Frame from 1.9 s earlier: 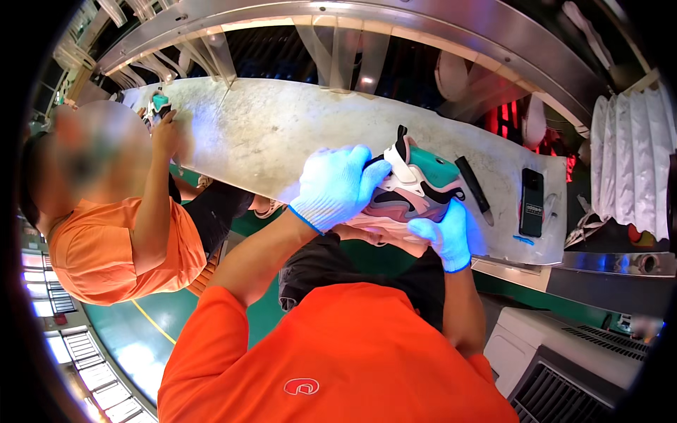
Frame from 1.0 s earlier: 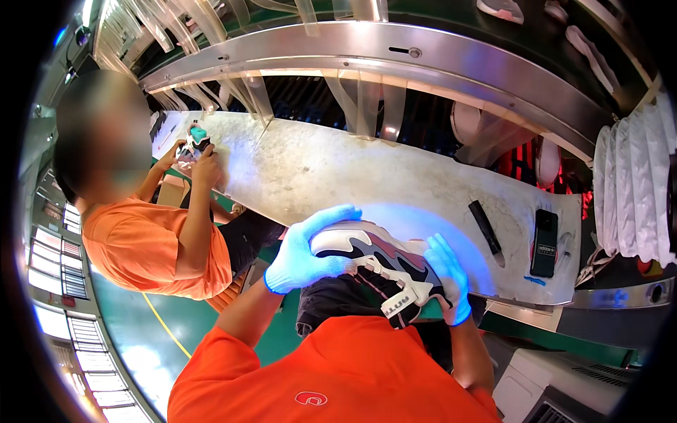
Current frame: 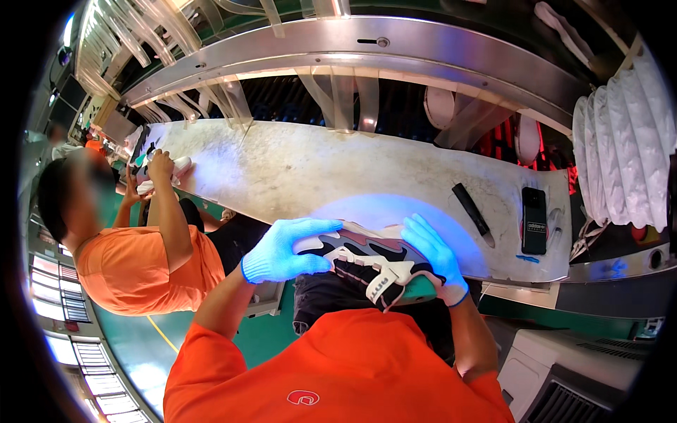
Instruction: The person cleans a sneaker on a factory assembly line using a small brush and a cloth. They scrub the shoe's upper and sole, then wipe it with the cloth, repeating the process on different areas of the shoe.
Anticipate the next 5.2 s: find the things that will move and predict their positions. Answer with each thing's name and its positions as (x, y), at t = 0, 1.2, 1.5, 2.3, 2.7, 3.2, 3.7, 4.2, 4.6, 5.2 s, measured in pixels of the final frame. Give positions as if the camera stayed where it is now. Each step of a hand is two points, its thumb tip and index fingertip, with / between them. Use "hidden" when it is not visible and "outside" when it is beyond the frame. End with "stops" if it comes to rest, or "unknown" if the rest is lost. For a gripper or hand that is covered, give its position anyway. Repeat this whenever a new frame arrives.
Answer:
sneaker with pink sole and teal last: (370, 262) (370, 185) (372, 184) (372, 191) (381, 221) hidden hidden hidden hidden hidden
black-handled hand tool: (473, 214) (465, 201) (450, 214) (454, 219) (455, 231) stops
pink and white shoe sole: hidden hidden hidden hidden hidden outside outside outside outside (387, 25)
left hand: (327, 268)/(337, 227) (351, 227)/(337, 173) (353, 217)/(345, 168) (352, 226)/(345, 180) (349, 236)/(326, 181) (344, 205)/(327, 181) (319, 157)/(315, 149) (296, 83)/(307, 73) (269, 211)/(312, 209) (411, 249)/(402, 204)
right hand: (406, 272)/(404, 232) (458, 198)/(487, 184) (443, 223)/(457, 218) (447, 227)/(469, 201) (410, 222)/(402, 197) unknown

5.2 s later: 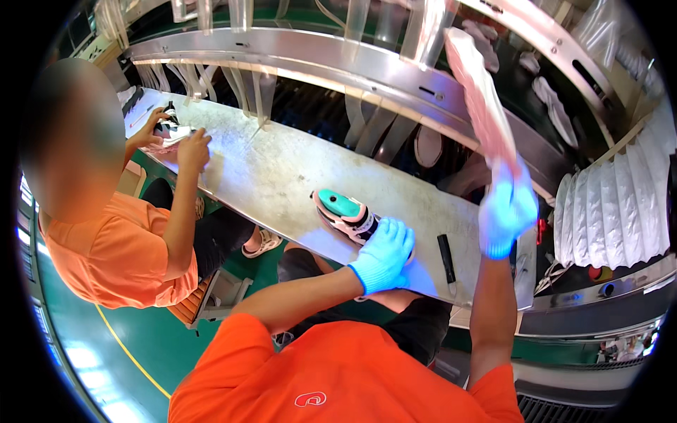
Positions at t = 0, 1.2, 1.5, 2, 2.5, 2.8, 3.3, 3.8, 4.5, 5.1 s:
sneaker upper on teal last: (354, 222) (429, 257) (420, 266) (413, 280) (414, 280) (413, 280) (416, 279) (424, 278) (418, 271) (404, 270)
pink and white shoe sole: (482, 100) (433, 311) (430, 317) (409, 330) (415, 328) (412, 330) (409, 329) (411, 325) (399, 308) (385, 308)
left hand: (404, 275)/(404, 233) (420, 281)/(421, 256) (401, 304)/(409, 293) (402, 338)/(388, 325) (410, 335)/(393, 328) (410, 341)/(392, 330) (397, 331)/(409, 298) (402, 339)/(409, 295) (386, 326)/(399, 288) (377, 321)/(378, 283)
right hand: (497, 160)/(502, 150) (443, 299)/(450, 276) (433, 313)/(447, 292) (407, 335)/(423, 319) (416, 333)/(433, 321) (410, 336)/(427, 325) (392, 329)/(430, 295) (386, 334)/(436, 295) (372, 316)/(417, 287) (360, 320)/(405, 297)

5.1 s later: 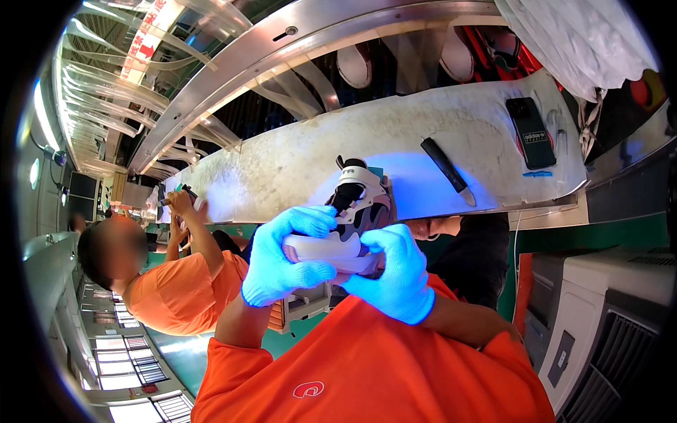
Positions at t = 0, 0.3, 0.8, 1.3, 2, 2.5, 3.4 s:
sneaker upper on teal last: (352, 209) (354, 208) (352, 207) (350, 203) (349, 198) (343, 196) (345, 189)
pink and white shoe sole: (334, 259) (336, 258) (331, 254) (339, 244) (333, 244) (327, 241) (337, 222)
left hand: (333, 274)/(323, 235) (334, 273)/(325, 233) (332, 271)/(319, 236) (323, 248)/(306, 218) (321, 253)/(303, 225) (317, 253)/(299, 224) (326, 217)/(315, 181)
right hand: (336, 276)/(365, 237) (342, 283)/(356, 250) (337, 271)/(349, 230) (345, 262)/(367, 232) (345, 254)/(361, 232) (344, 254)/(352, 227) (336, 234)/(361, 174)

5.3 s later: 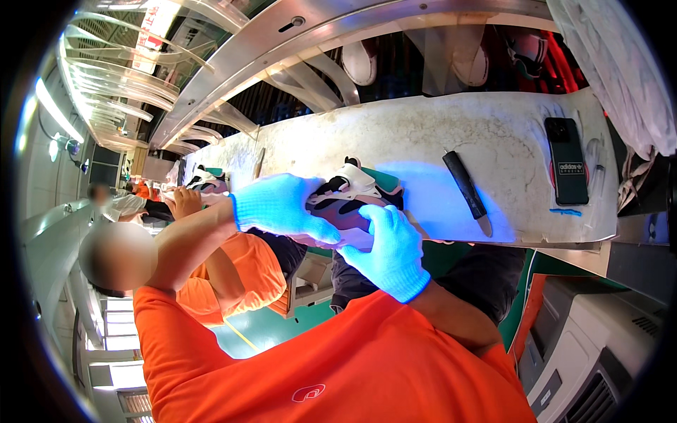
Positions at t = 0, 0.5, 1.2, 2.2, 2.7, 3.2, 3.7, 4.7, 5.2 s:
sneaker upper on teal last: (351, 199) (353, 197) (389, 211) (345, 251) (333, 252) (361, 254) (375, 263) (383, 261) (388, 253)
pink and white shoe sole: (341, 239) (340, 236) (377, 245) (341, 295) (324, 295) (355, 314) (378, 344) (392, 340) (385, 295)
left hand: (333, 237)/(319, 201) (353, 238)/(320, 199) (324, 257)/(345, 213) (360, 314)/(338, 286) (327, 325)/(307, 312) (340, 329)/(348, 325) (381, 344)/(379, 328) (407, 345)/(392, 330) (385, 308)/(375, 260)
right hand: (344, 245)/(364, 211) (341, 240)/(362, 207) (402, 269)/(428, 217) (320, 307)/(335, 254) (308, 325)/(323, 269) (339, 347)/(357, 303) (366, 341)/(375, 316) (402, 342)/(418, 297) (377, 328)/(408, 272)

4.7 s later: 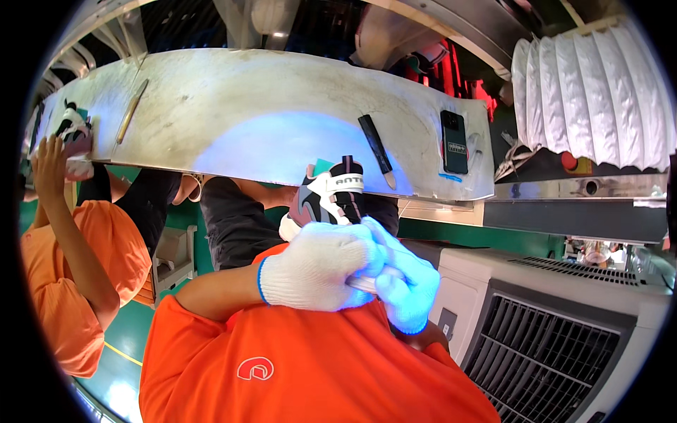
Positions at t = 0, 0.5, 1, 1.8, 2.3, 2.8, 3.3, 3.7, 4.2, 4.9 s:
sneaker upper on teal last: (332, 205) (332, 197) (315, 196) (334, 196) (294, 155) (291, 152) (288, 145) (292, 155) (288, 116) (348, 111)
pink and white shoe sole: (360, 283) (337, 241) (330, 265) (351, 247) (308, 193) (306, 191) (310, 186) (282, 189) (306, 141) (390, 127)
left hand: (369, 287)/(361, 272) (322, 260)/(304, 209) (325, 265)/(311, 250) (356, 258)/(340, 221) (283, 196)/(284, 173) (291, 198)/(287, 176) (299, 199)/(294, 162) (289, 164)/(303, 136) (265, 156)/(284, 88) (342, 152)/(342, 86)
right hand: (382, 277)/(370, 237) (351, 273)/(375, 209) (322, 293)/(345, 232) (355, 266)/(377, 215) (323, 208)/(332, 159) (312, 209)/(326, 157) (318, 181)/(318, 159) (317, 156)/(331, 151) (369, 95)/(338, 106) (389, 166)/(369, 90)

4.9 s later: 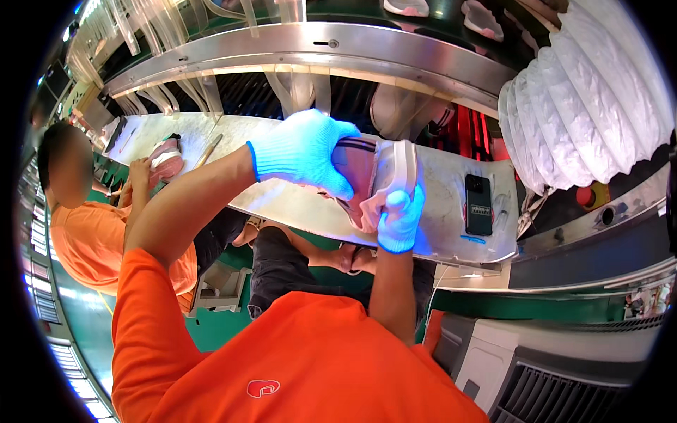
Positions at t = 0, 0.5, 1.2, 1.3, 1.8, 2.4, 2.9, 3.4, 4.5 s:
black-handled hand tool: (393, 199) (393, 199) (393, 199) (393, 199) (393, 199) (393, 199) (393, 199) (393, 199) (357, 183)
sneaker upper on teal last: (357, 171) (353, 194) (358, 212) (359, 212) (365, 219) (399, 220) (373, 240) (335, 194) (306, 182)
pink and white shoe sole: (391, 184) (385, 201) (389, 223) (391, 223) (396, 229) (425, 222) (402, 240) (334, 240) (303, 219)
left hand: (345, 201)/(353, 152) (341, 225)/(354, 169) (341, 239)/(370, 183) (343, 238)/(370, 184) (345, 240)/(379, 187) (374, 235)/(384, 198) (368, 280)/(372, 246) (306, 266)/(305, 152) (292, 243)/(297, 162)
right hand: (390, 217)/(381, 156) (382, 265)/(415, 166) (374, 280)/(401, 187) (376, 283)/(402, 187) (368, 281)/(408, 191) (420, 237)/(441, 194) (416, 260)/(413, 228) (348, 276)/(400, 217) (403, 150)/(374, 161)

